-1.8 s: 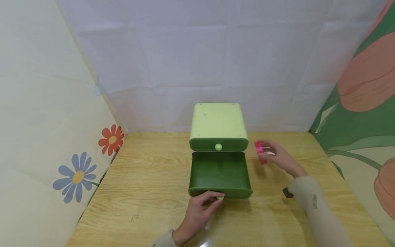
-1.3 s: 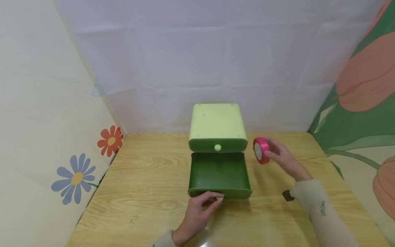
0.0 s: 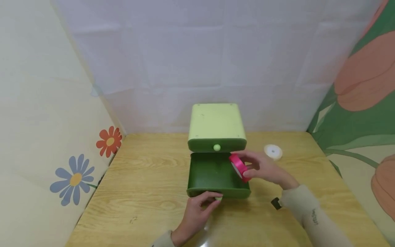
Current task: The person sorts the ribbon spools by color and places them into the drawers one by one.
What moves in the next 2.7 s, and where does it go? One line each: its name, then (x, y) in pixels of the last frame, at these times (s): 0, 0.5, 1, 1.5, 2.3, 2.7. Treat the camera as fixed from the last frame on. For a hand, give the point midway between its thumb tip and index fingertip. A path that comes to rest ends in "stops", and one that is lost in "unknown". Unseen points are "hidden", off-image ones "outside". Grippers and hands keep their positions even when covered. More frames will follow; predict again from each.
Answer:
pink ribbon spool: (239, 168) (230, 171) (228, 177) stops
right hand: (229, 163) (221, 170) (221, 170) (223, 162) (230, 118) (225, 121)

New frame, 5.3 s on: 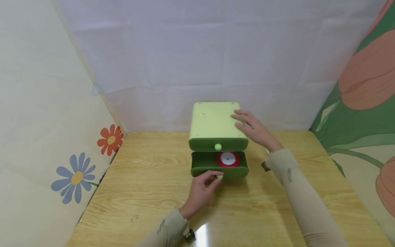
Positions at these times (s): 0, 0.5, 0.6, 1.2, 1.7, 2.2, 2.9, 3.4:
green drawer with round knob: (219, 166) (219, 164) (219, 163) (218, 160) (218, 159) stops
left hand: (216, 177) (215, 173) (215, 172) (214, 165) (213, 163) stops

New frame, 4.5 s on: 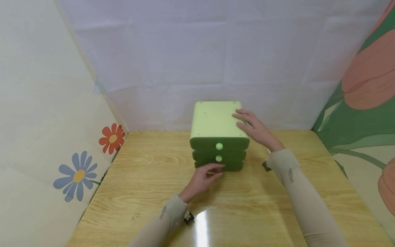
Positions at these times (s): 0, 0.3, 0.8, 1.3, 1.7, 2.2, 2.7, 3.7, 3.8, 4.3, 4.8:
green drawer with round knob: (220, 167) (220, 167) (220, 167) (219, 166) (220, 167) (220, 168) (220, 169) (219, 172) (219, 173) (219, 174) (220, 177)
left hand: (216, 170) (212, 170) (213, 168) (213, 168) (214, 169) (214, 170) (214, 172) (214, 178) (214, 178) (214, 183) (214, 189)

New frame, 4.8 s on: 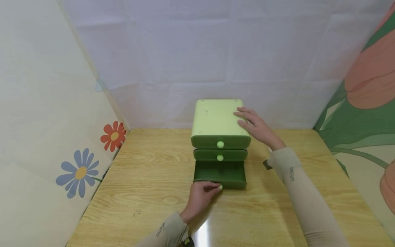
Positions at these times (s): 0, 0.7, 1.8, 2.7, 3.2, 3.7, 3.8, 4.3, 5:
cream ribbon spool: hidden hidden hidden (276, 150) (276, 149) (275, 149) (274, 149) (266, 145) (261, 153)
left hand: (215, 187) (215, 196) (217, 204) stops

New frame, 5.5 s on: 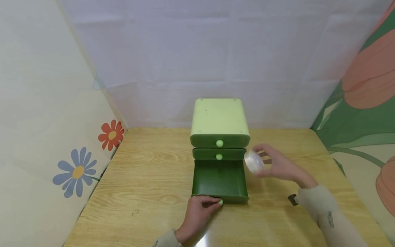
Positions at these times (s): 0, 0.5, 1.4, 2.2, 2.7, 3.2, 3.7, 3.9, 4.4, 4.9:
cream ribbon spool: (254, 162) (246, 171) (235, 176) (226, 180) stops
right hand: (246, 163) (238, 171) (226, 177) (222, 175) (222, 170) (230, 144) (234, 118) (233, 113) (228, 115) (228, 116)

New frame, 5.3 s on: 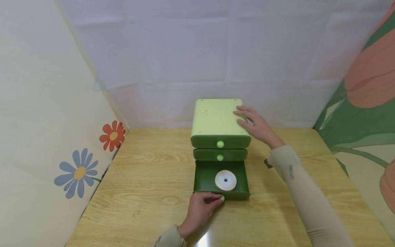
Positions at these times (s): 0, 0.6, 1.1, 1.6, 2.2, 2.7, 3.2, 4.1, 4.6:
green drawer with round knob: (221, 180) (221, 178) (221, 176) (221, 174) (221, 172) (220, 170) (220, 169) stops
left hand: (217, 199) (217, 194) (217, 190) (217, 185) (216, 181) (216, 176) (215, 173) (214, 168) (214, 167)

